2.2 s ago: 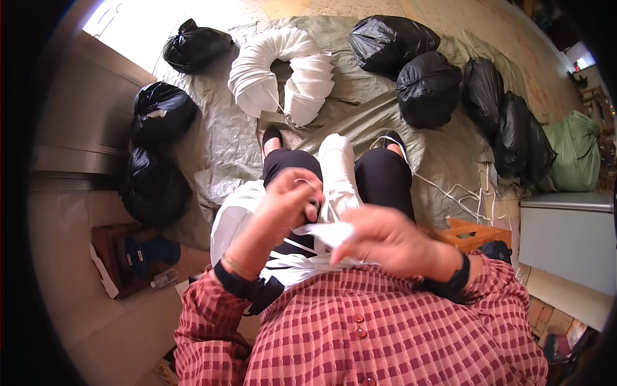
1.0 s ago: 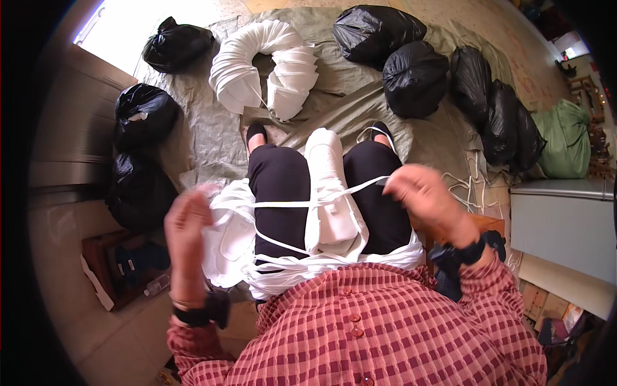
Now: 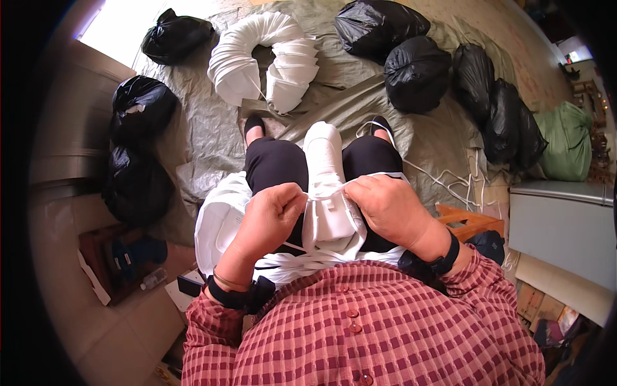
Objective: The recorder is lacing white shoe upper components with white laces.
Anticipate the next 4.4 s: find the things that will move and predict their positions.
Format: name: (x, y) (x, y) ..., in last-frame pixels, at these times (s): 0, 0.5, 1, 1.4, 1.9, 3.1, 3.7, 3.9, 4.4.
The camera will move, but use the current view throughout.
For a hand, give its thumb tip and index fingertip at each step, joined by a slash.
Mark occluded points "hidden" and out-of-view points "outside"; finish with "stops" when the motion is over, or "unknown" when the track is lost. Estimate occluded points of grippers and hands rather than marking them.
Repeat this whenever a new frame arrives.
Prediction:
white shoelace: (325, 197) (326, 191) (339, 182) (358, 194) (337, 185) (350, 179) (347, 182) (348, 158) (330, 158)
white shoe upper: (329, 188) (326, 184) (326, 177) (350, 202) (328, 178) (332, 176) (331, 183) (337, 188) (325, 187)
left hand: (301, 201)/(296, 205) (307, 204)/(297, 198) (302, 218)/(311, 208) (299, 196)/(305, 175) (312, 214)/(319, 202) (325, 201)/(328, 196) (336, 193)/(336, 192) (362, 30)/(354, 38) unknown
right hand: (356, 201)/(350, 193) (353, 213)/(359, 187) (350, 207)/(345, 193) (428, 211)/(426, 201) (337, 237)/(338, 234) (352, 237)/(346, 225) (372, 190)/(360, 182) (379, 197)/(373, 173) (352, 208)/(343, 197)

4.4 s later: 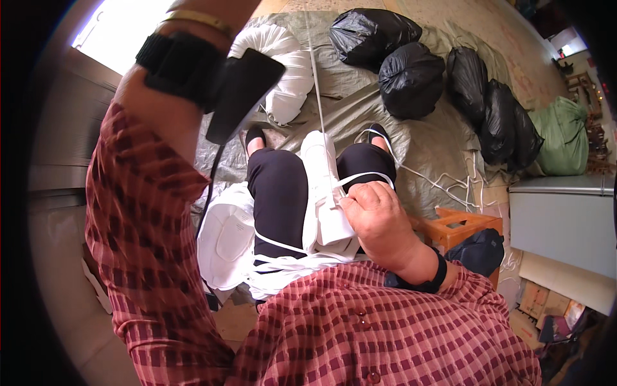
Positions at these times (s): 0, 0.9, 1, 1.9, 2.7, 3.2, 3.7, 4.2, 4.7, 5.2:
white shoelace: (328, 164) (319, 174) (323, 171) (313, 201) (323, 208) (343, 205) (340, 202) (331, 205) (319, 201) (331, 204)
left hand: outside outside outside (292, 201)/(293, 202) (278, 221)/(275, 207) (312, 219)/(315, 206) (315, 205)/(307, 212) (331, 243)/(332, 208) (312, 231)/(313, 211) (283, 228)/(288, 213)
right hand: (351, 212)/(343, 201) (340, 223)/(338, 199) (338, 238)/(333, 212) (325, 198)/(328, 168) (382, 171)/(367, 168) (371, 182)/(354, 178) (395, 152)/(382, 147) (340, 199)/(341, 188) (339, 211)/(324, 200) (415, 141)/(401, 125)

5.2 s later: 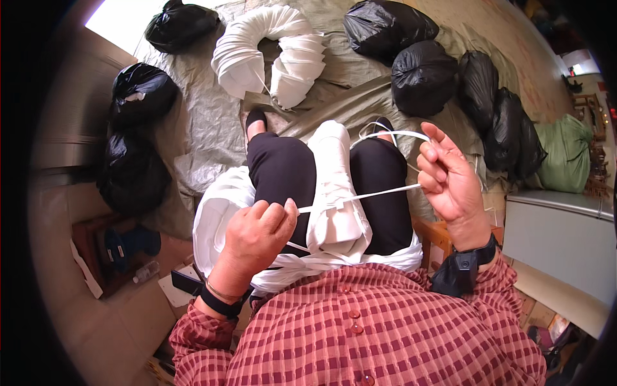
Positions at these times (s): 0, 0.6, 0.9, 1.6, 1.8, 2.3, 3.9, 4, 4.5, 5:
white shoelace: (339, 201) (347, 199) (344, 199) (347, 194) (346, 189) (338, 198) (337, 202) (337, 203) (342, 197) (343, 194)
left hand: (285, 221)/(291, 206) (227, 181)/(231, 164) (302, 192)/(301, 181) (295, 212)/(311, 194) (301, 228)/(308, 215) (271, 200)/(278, 184) (309, 211)/(303, 213) (311, 209)/(304, 212) (321, 212)/(311, 214) (315, 216)/(316, 210)
right hand: (434, 142)/(421, 124) (496, 101)/(487, 84) (356, 225)/(361, 205) (362, 222)/(355, 200) (360, 215)/(355, 193) (387, 177)/(373, 172) (366, 211)/(365, 204) (366, 212)/(365, 203) (364, 221)/(370, 196) (360, 218)/(353, 201)

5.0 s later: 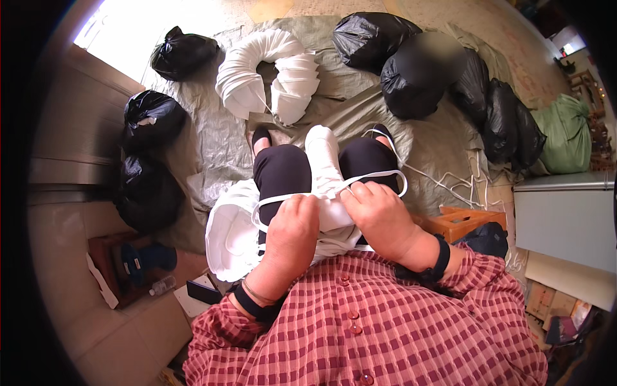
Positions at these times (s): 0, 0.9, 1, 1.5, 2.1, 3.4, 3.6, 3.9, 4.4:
white shoelace: (335, 188) (336, 205) (334, 196) (282, 248) (338, 181) (336, 197) (336, 196) (342, 189) (341, 193)
left hand: (313, 211)/(313, 205) (329, 193)/(329, 194) (319, 194)/(320, 194) unknown
right hand: (353, 209)/(345, 194) (337, 196)/(336, 167) (337, 201)/(337, 156) (342, 207)/(320, 169) (386, 124)/(360, 147) (368, 211)/(360, 202) (364, 213)/(358, 206) (360, 213)/(357, 207) (354, 214)/(364, 204)

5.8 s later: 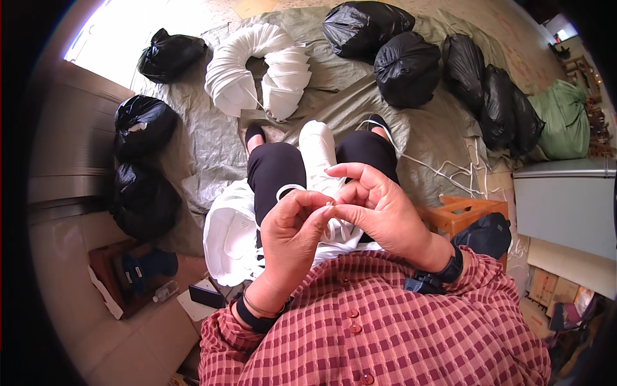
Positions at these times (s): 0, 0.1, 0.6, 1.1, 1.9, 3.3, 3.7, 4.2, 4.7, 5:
white shoelace: (331, 207) (331, 207) (318, 238) (314, 221) (347, 217) (370, 173) (337, 199) (336, 205) (332, 209) (337, 203)
white shoe upper: (321, 174) (321, 174) (330, 182) (325, 188) stops
left hand: (329, 210)/(326, 203) (328, 210)/(325, 206) (244, 302)/(236, 302) (261, 177)/(242, 144) (311, 222)/(305, 212) (364, 211)/(361, 201) (177, 214)/(183, 223) (296, 243)/(298, 237) (302, 232)/(298, 235) (308, 227)/(304, 228)
right hand: (335, 206)/(329, 172) (335, 208)/(329, 173) (341, 222)/(324, 166) (349, 236)/(344, 237) (429, 207)/(407, 240) (407, 88)/(366, 113) (452, 119)/(442, 112) (377, 209)/(373, 205) (363, 208)/(361, 203) (357, 216)/(359, 211)

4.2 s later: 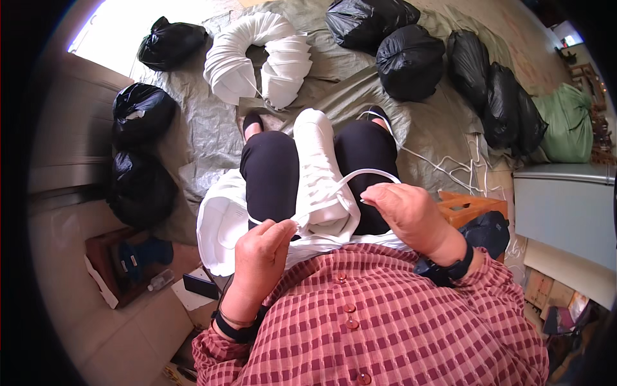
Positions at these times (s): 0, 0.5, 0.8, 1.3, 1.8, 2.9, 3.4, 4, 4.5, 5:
white shoelace: (331, 195) (327, 199) (332, 193) (336, 193) (334, 191) (330, 202) (317, 272) (305, 181) (337, 209) (330, 202)
white shoe upper: (321, 176) (320, 176) (319, 178) (319, 177) (319, 177) (317, 167) (321, 179) (302, 174) stops
left hand: (288, 233)/(291, 227) (295, 222)/(291, 225) (302, 217)/(298, 218) (314, 217)/(300, 217) (311, 224)/(312, 217) (323, 201)/(319, 203) (274, 385)/(266, 380) (474, 164)/(447, 178) (325, 230)/(316, 230) (387, 257)/(374, 245)
right hand: (373, 202)/(369, 197) (358, 199)/(357, 194) (352, 208)/(354, 203) (348, 213)/(354, 199) (354, 219)/(347, 204) (328, 213)/(330, 174) (340, 216)/(335, 158) (365, 219)/(370, 211) (347, 217)/(335, 219) (355, 223)/(347, 208)

